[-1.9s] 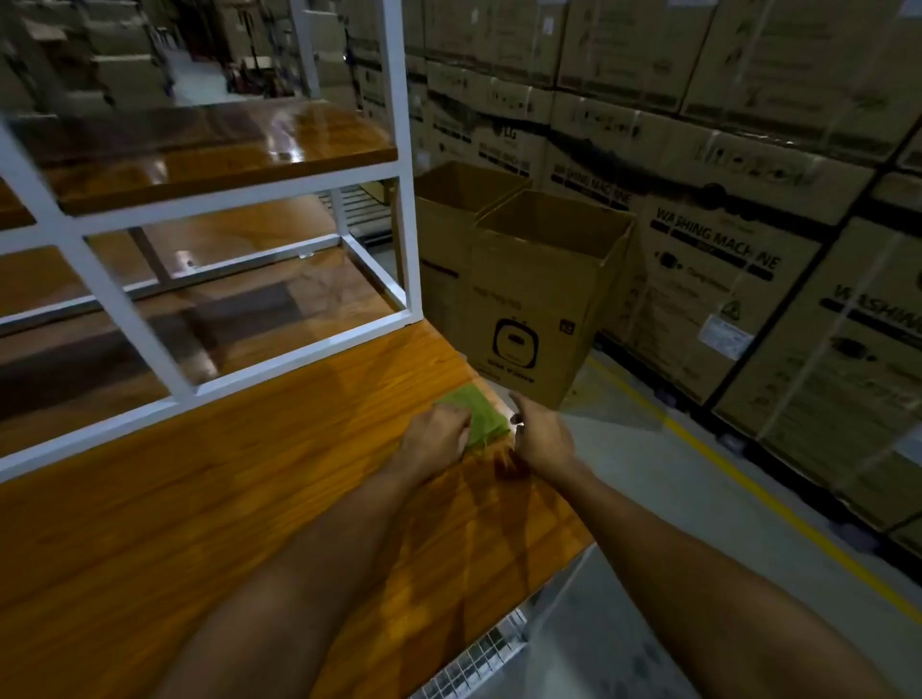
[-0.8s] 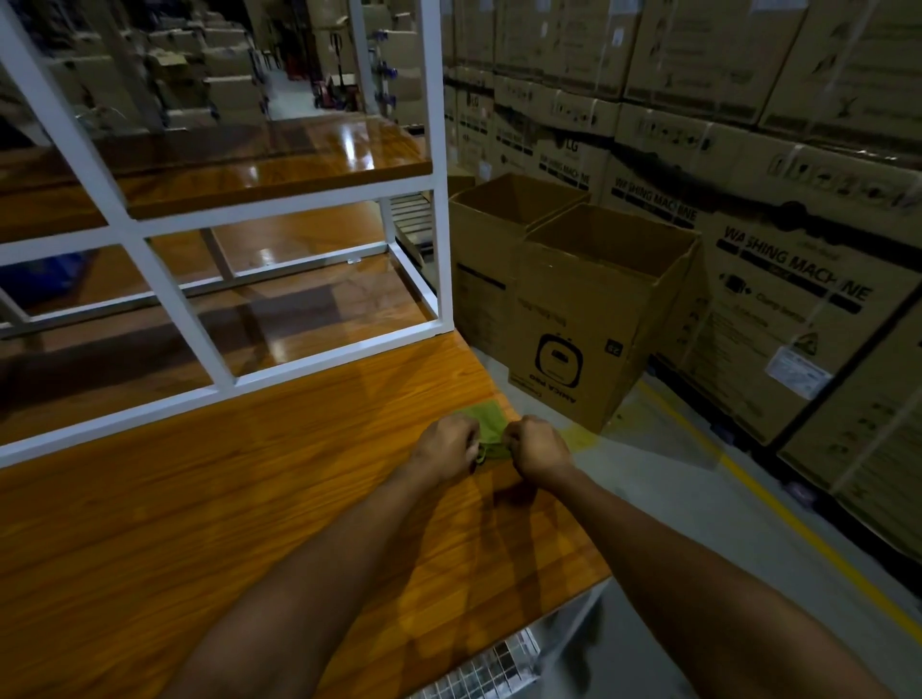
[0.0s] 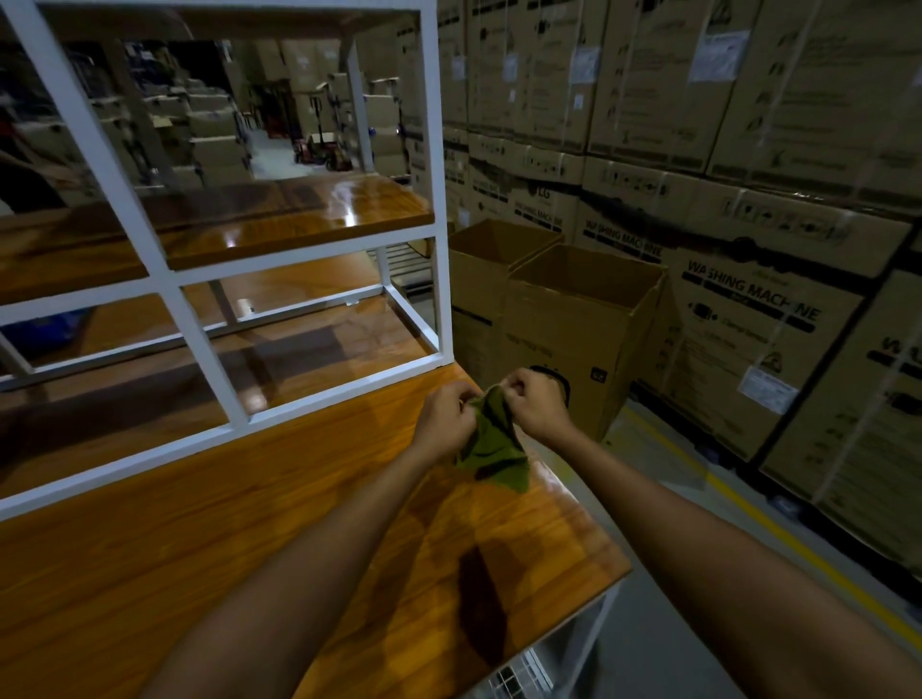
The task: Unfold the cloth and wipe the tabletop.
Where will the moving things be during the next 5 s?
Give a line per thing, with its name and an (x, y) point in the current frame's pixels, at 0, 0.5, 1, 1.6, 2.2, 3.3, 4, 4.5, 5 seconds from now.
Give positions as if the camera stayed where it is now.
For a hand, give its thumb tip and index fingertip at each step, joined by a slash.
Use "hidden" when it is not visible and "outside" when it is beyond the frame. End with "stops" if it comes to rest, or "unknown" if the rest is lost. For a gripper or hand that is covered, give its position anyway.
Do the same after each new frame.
green cloth: (494, 442) (490, 457) (513, 409) (487, 370) (466, 501) (461, 519) (457, 556) (447, 511) (481, 507)
left hand: (475, 402)/(483, 400) (442, 420)/(442, 428) (425, 428)/(427, 421) (385, 352)/(395, 348) (408, 476)/(404, 472) (453, 513)/(432, 475) (452, 548)/(437, 504) (450, 491)/(434, 460) (485, 511)/(474, 491)
right hand: (509, 387)/(504, 391) (515, 349)/(501, 357) (543, 283)/(530, 293) (590, 333)/(574, 338) (532, 490)/(535, 490) (471, 518)/(486, 476) (459, 558)/(482, 508) (449, 504)/(459, 468) (485, 494)/(499, 459)

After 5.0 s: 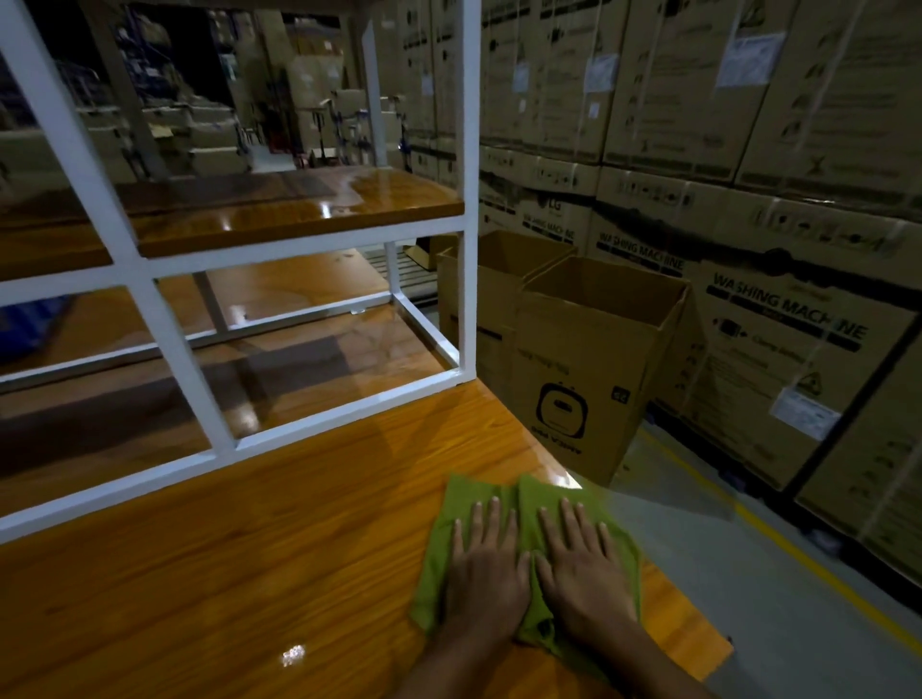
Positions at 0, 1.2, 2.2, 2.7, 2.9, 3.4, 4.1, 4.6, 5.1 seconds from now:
green cloth: (524, 562) (460, 459) (436, 437) (465, 468) (467, 451) (445, 431) (472, 456) (455, 441) (452, 491)
left hand: (529, 568)/(511, 538) (460, 435)/(442, 411) (434, 424)/(424, 403) (473, 456)/(446, 430) (470, 434)/(452, 408) (446, 419)/(441, 398) (473, 444)/(467, 416) (452, 421)/(446, 400) (444, 481)/(434, 448)
right hand: (534, 548)/(543, 499) (466, 465)/(471, 452) (436, 429)/(441, 404) (473, 460)/(480, 427) (479, 439)/(487, 412) (449, 414)/(446, 394) (478, 440)/(478, 413) (459, 420)/(465, 397) (453, 479)/(459, 446)

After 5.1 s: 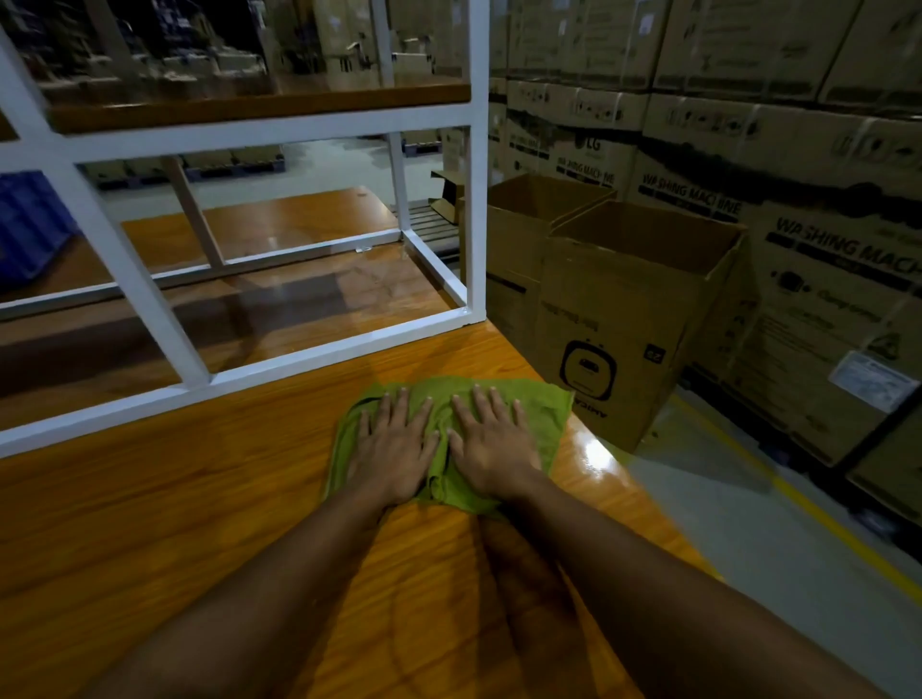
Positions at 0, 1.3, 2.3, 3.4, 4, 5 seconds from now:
green cloth: (447, 440) (460, 493) (522, 442) (556, 602) (563, 509) (644, 579)
left hand: (437, 428)/(428, 392) (451, 478)/(444, 435) (522, 421)/(517, 389) (554, 580)/(539, 509) (558, 488)/(551, 443) (652, 550)/(637, 488)
right hand: (447, 427)/(457, 391) (461, 475)/(480, 430) (530, 422)/(551, 390) (571, 585)/(590, 515) (571, 485)/(594, 445) (666, 539)/(682, 503)

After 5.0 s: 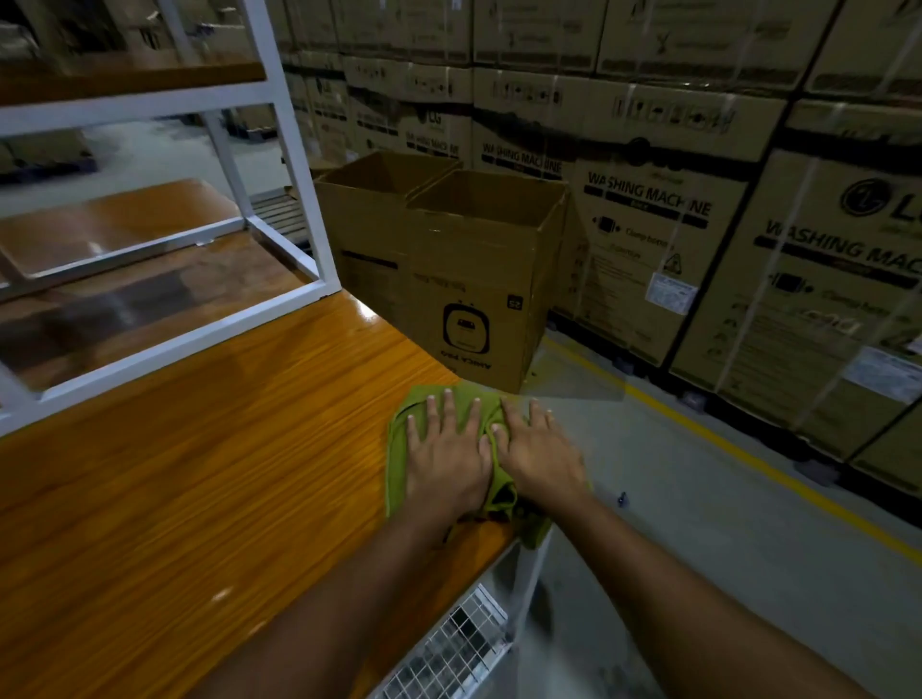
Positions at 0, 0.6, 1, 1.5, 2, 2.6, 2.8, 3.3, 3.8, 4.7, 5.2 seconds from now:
green cloth: (487, 458) (423, 456) (361, 529) (394, 553) (466, 468) (390, 430) (350, 459) (248, 587) (255, 669) (140, 645) outside
left hand: (485, 433)/(472, 392) (414, 433)/(410, 395) (345, 516)/(348, 457) (378, 549)/(375, 480) (456, 436)/(451, 397) (379, 409)/(378, 376) (336, 438)/(334, 400) (232, 563)/(235, 505) (231, 666)/(240, 590) (100, 633)/(130, 552) outside/(154, 671)
right hand: (496, 424)/(510, 398) (423, 423)/(452, 388) (358, 501)/(392, 446) (399, 532)/(431, 480) (468, 431)/(500, 398) (388, 401)/(421, 370) (345, 428)/(382, 390) (231, 562)/(297, 498) (248, 638)/(299, 563) (125, 618)/(193, 535) outside/(213, 640)

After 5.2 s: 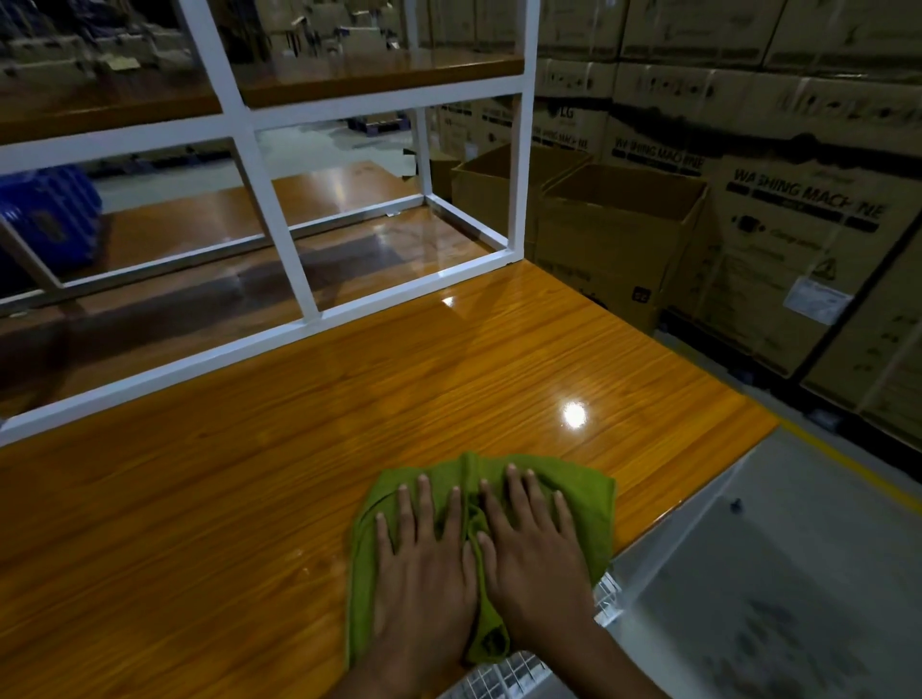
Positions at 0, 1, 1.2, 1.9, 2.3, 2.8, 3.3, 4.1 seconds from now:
green cloth: (477, 551) (423, 416) (398, 441) (462, 468) (441, 394) (373, 411) (402, 469) (438, 370)
left hand: (467, 542)/(446, 508) (415, 404)/(407, 374) (388, 433)/(379, 398) (451, 448)/(440, 410) (431, 379)/(422, 354) (362, 398)/(352, 373) (395, 452)/(376, 415) (432, 358)/(420, 334)
right hand: (480, 531)/(488, 495) (421, 401)/(436, 367) (396, 426)/(408, 391) (460, 444)/(468, 404) (437, 378)/(449, 348) (371, 395)/(381, 364) (401, 446)/(406, 406) (440, 356)/(448, 328)

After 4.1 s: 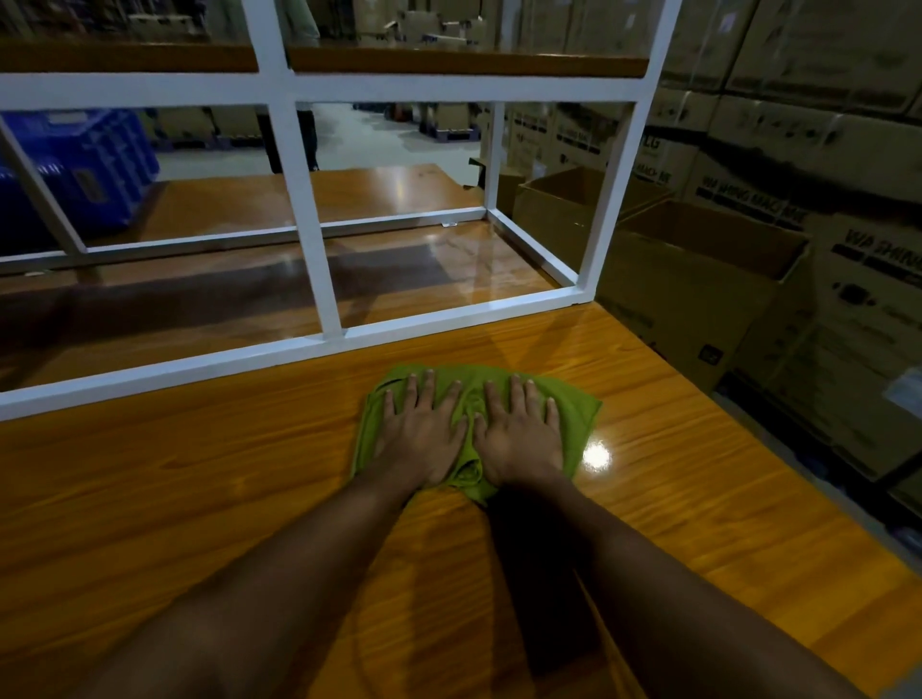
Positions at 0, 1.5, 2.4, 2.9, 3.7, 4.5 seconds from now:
green cloth: (471, 428) (438, 467) (375, 397) (314, 443) (367, 401) (268, 502)
left hand: (466, 413)/(456, 377) (429, 453)/(423, 410) (365, 378)/(364, 350) (298, 428)/(294, 392) (354, 387)/(354, 358) (250, 488)/(251, 441)
right hand: (476, 412)/(492, 376) (440, 450)/(454, 406) (373, 376)/(391, 347) (309, 426)/(329, 386) (364, 388)/(383, 355) (263, 485)/(291, 433)

